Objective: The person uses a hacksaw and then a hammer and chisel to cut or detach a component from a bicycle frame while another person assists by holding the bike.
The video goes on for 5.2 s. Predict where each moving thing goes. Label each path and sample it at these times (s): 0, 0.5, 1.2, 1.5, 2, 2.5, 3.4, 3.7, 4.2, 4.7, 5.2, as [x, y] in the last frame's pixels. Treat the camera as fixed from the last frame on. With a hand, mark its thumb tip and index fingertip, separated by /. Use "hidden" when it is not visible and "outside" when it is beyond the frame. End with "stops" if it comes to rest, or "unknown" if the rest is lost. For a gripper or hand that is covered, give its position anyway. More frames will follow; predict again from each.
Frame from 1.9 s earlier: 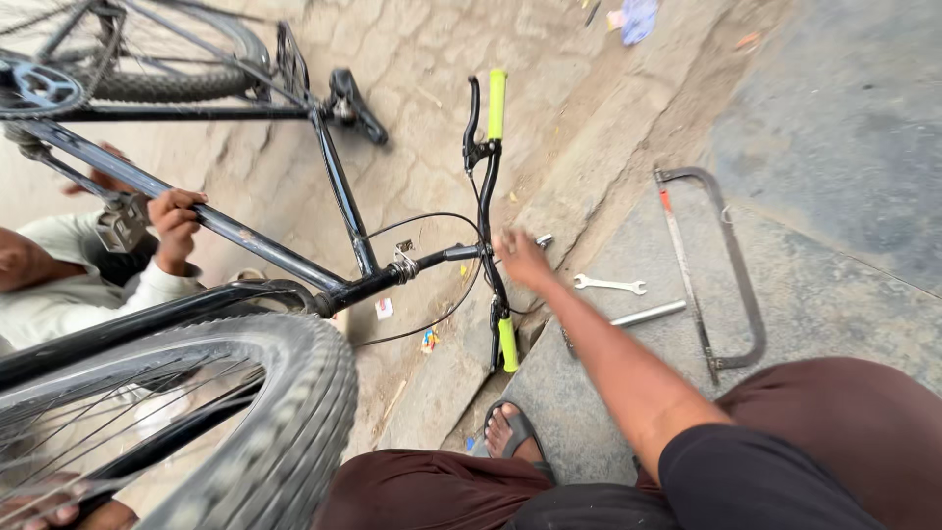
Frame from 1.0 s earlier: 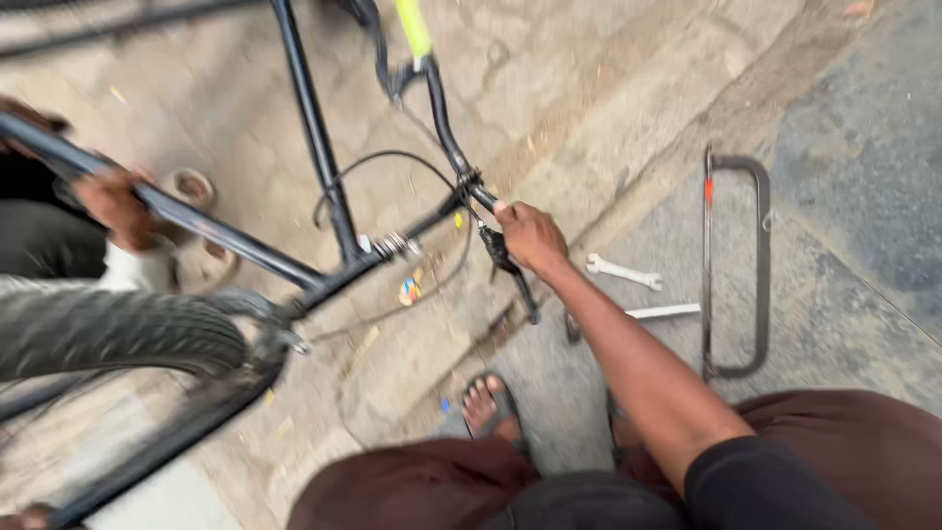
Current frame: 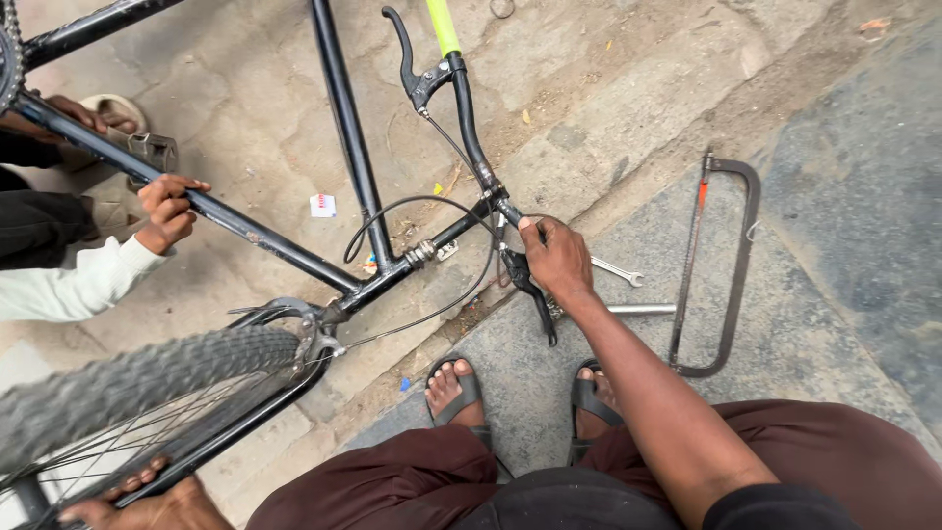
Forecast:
black bicycle with green grips: [375, 283] [375, 276] [386, 293] [371, 250] [380, 296] [393, 286] [400, 278] [403, 281] stops
hacksaw: [715, 265] [715, 265] [715, 265] [715, 265] [715, 265] [715, 265] [763, 265] [765, 272] [769, 267] [757, 196] [618, 218]
left hand: [62, 515]/[116, 503] [132, 482]/[165, 456] [321, 420]/[305, 384] [510, 244]/[485, 217] [513, 222]/[480, 184] [518, 182]/[478, 160] [522, 204]/[516, 197] [523, 204]/[518, 198] [530, 202]/[512, 196] [526, 203]/[497, 183] [527, 207]/[516, 184]
right hand: [523, 221]/[535, 239] [529, 233]/[532, 250] [556, 253]/[563, 253] [556, 273]/[577, 267] [514, 332]/[505, 278] [513, 312]/[521, 285] [763, 351]/[809, 361] [762, 366]/[806, 368] [761, 362]/[792, 361] [777, 246]/[809, 231] [627, 291]/[641, 276]

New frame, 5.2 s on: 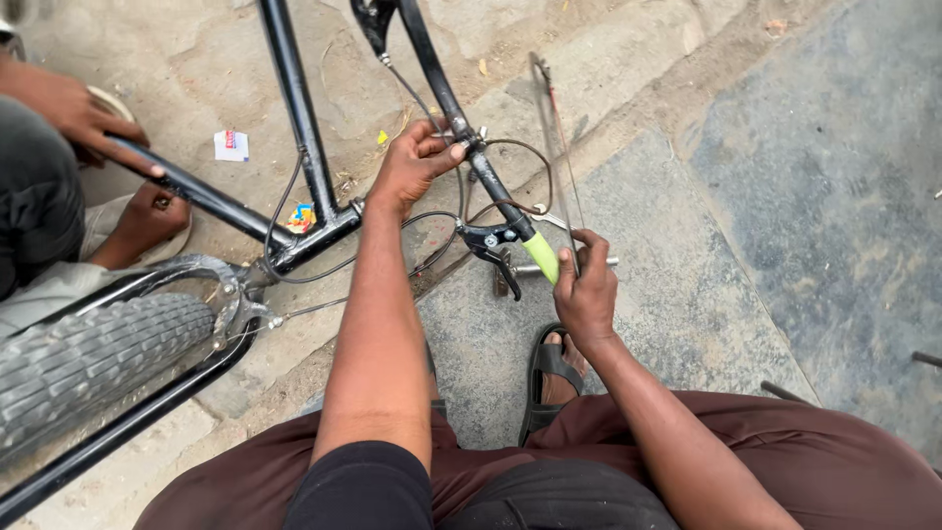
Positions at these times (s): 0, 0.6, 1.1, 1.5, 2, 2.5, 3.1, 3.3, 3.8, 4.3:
hacksaw: [562, 177] [501, 119] [529, 190] [483, 105] [501, 165] [485, 159] [431, 58] [500, 188] [436, 58] [562, 102]
left hand: [465, 156]/[449, 128] [468, 156]/[464, 141] [469, 158]/[455, 142] [473, 162]/[463, 146] [472, 155]/[462, 139] [474, 150]/[462, 139] [477, 158]/[467, 149] [477, 158]/[464, 148] [483, 174]/[456, 147] [497, 185]/[437, 122]
right hand: [565, 252]/[578, 236] [559, 210]/[552, 191] [606, 290]/[589, 271] [546, 218]/[541, 193] [572, 261]/[561, 229] [563, 240]/[559, 203] [521, 158]/[516, 127] [580, 264]/[575, 231] [527, 121]/[514, 92] [650, 185]/[633, 149]

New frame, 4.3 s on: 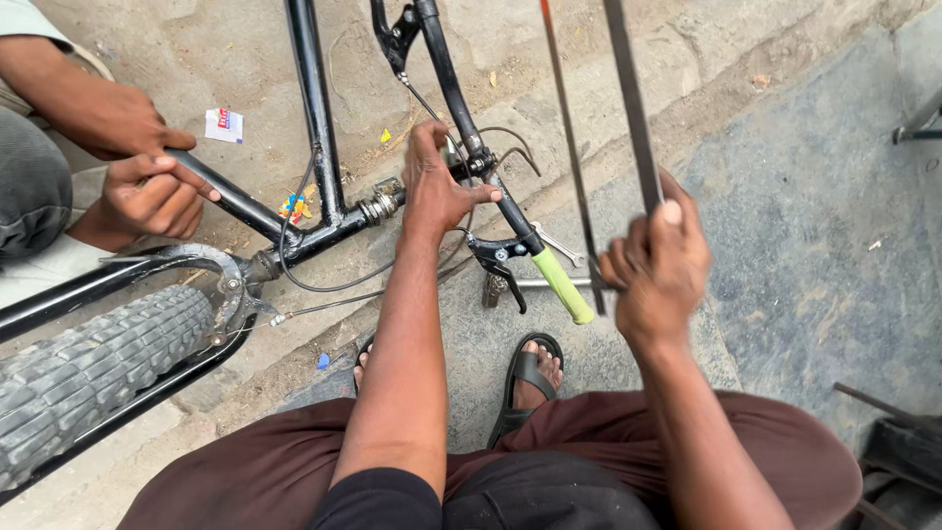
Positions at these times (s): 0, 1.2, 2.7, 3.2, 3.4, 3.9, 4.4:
black bicycle with green grips: [324, 233] [348, 244] [325, 240] [329, 245] [333, 238] [325, 246] [322, 245]
hacksaw: [606, 140] [634, 197] [542, 194] [502, 118] [532, 200] [522, 194] [538, 204]
left hand: [502, 197]/[449, 128] [573, 236]/[541, 230] [483, 163]/[477, 167] [486, 170]/[473, 169] [490, 175]/[462, 175] [483, 171]/[469, 167] [488, 175]/[472, 170]
right hand: [665, 220]/[647, 184] [691, 266]/[662, 224] [613, 285]/[576, 274] [556, 199]/[527, 201] [587, 305]/[568, 285] [574, 297]/[554, 278] [594, 302]/[578, 294]

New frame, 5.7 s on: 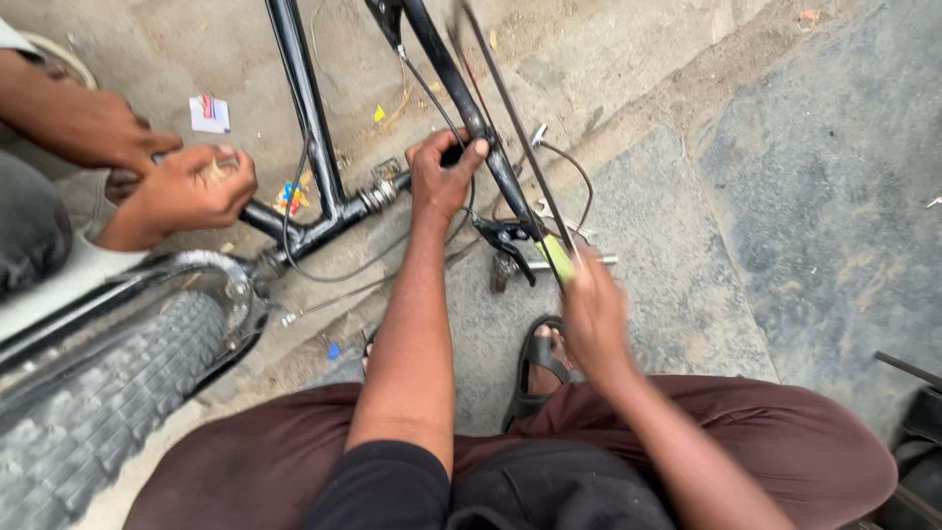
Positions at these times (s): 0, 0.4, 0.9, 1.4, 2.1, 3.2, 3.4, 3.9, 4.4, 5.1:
hacksaw: [511, 144] [496, 90] [510, 125] [529, 171] [508, 113] [512, 121] [542, 185] [530, 163] [516, 112] [510, 117]
left hand: [487, 142]/[470, 136] [491, 149]/[474, 142] [490, 146]/[475, 140] [489, 147]/[472, 142] [494, 149]/[475, 151] [489, 145]/[471, 150] [489, 149]/[472, 152] [494, 152]/[473, 154] [490, 151]/[467, 158] [488, 144]/[472, 149]
right hand: [574, 255]/[551, 245] [558, 205]/[545, 213] [577, 243]/[560, 242] [588, 262]/[564, 250] [573, 224]/[549, 230] [583, 228]/[555, 225] [610, 277]/[582, 266] [593, 278]/[576, 256] [583, 243]/[570, 232] [571, 211]/[553, 194]

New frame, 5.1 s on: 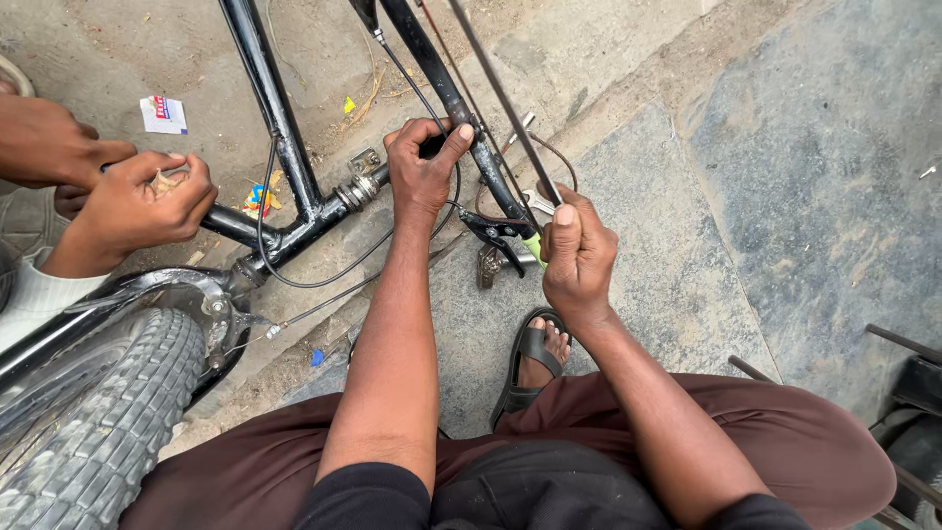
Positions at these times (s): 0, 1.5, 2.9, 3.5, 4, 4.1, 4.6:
hacksaw: [493, 106] [483, 71] [480, 75] [495, 123] [505, 135] [524, 169] [514, 160]
right hand: [561, 206]/[542, 186] [552, 186]/[538, 190] [552, 192]/[531, 183] [564, 255]/[553, 230] [579, 265]/[561, 241] [589, 289]/[573, 259] [580, 250]/[565, 227]

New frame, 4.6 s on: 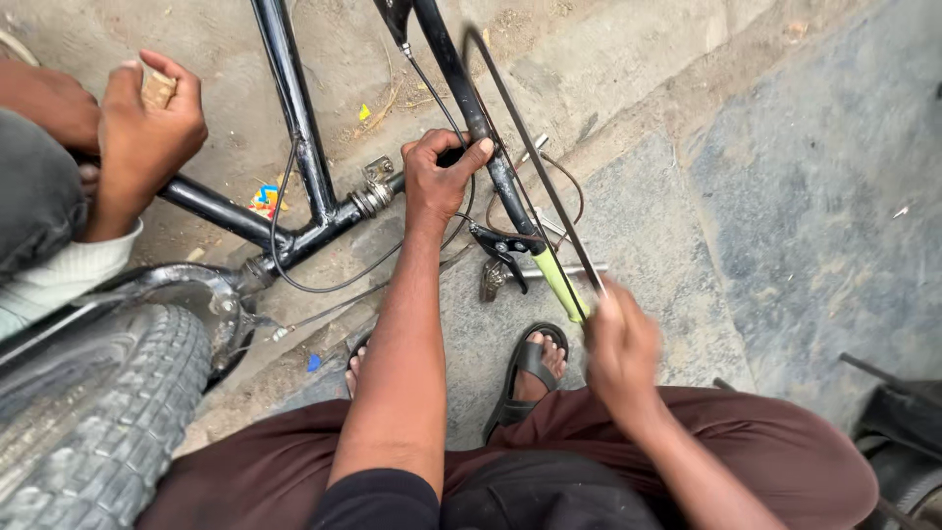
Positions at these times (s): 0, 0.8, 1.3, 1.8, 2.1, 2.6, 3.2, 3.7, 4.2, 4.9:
hacksaw: [531, 174] [536, 175] [536, 175] [508, 107] [495, 107] [506, 98] [506, 85] [519, 142] [522, 130] [523, 135]
left hand: [489, 146]/[476, 147] [490, 149]/[472, 147] [499, 148]/[477, 151] [488, 144]/[447, 135] [481, 144]/[468, 140] [480, 150]/[479, 147] [478, 142]/[480, 143] [478, 142]/[473, 148] [480, 142]/[472, 149] [480, 162]/[476, 164]
right hand: [592, 264]/[576, 242] [591, 285]/[576, 260] [600, 289]/[579, 267] [565, 206]/[547, 190] [553, 188]/[534, 180] [566, 195]/[542, 194] [567, 195]/[546, 200] [587, 274]/[564, 270] [585, 251]/[558, 247] [587, 243]/[563, 250]

